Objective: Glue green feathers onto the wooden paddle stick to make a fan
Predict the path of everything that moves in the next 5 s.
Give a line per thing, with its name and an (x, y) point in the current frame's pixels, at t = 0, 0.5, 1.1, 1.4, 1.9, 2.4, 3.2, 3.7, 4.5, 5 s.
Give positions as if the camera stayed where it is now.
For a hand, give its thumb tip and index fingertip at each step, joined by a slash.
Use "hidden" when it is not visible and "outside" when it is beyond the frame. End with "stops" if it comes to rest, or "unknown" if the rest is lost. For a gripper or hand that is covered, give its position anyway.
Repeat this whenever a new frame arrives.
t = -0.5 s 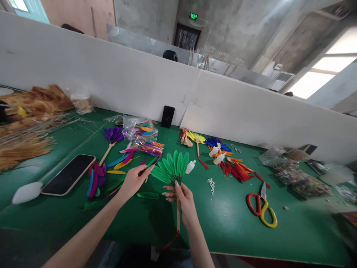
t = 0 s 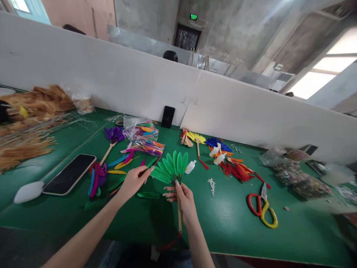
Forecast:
green feather fan with wooden handle: (176, 179) (175, 180) (173, 179) (173, 179) (173, 179) (173, 180) (178, 179) (175, 177) (171, 185) (172, 182)
left hand: (154, 169)/(147, 180) (156, 171)/(151, 181) (164, 177)/(154, 192) (164, 179)/(155, 193) (164, 178)/(155, 193) (165, 178)/(155, 193) (162, 182)/(160, 192) (173, 207)/(168, 216) (176, 214)/(172, 221) (167, 214)/(166, 217)
right hand: (177, 181)/(172, 185) (176, 182)/(172, 186) (175, 182)/(171, 187) (174, 183)/(171, 188) (174, 183)/(171, 188) (174, 183)/(171, 188) (179, 182)/(175, 185) (175, 181)/(172, 182) (177, 193)/(172, 192) (173, 199)/(178, 184)

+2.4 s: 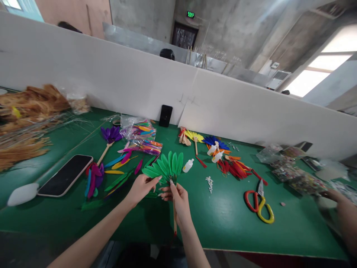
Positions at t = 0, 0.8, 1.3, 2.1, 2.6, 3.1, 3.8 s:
left hand: (162, 177)/(153, 192) (160, 182)/(158, 191) (171, 206)/(166, 215) (173, 212)/(170, 220) (165, 213)/(164, 216) unknown
right hand: (171, 182)/(168, 187) (176, 180)/(172, 184) (173, 180)/(170, 181) (175, 192)/(169, 191) (170, 198)/(176, 183) (165, 200)/(166, 188) (168, 211)/(165, 204)

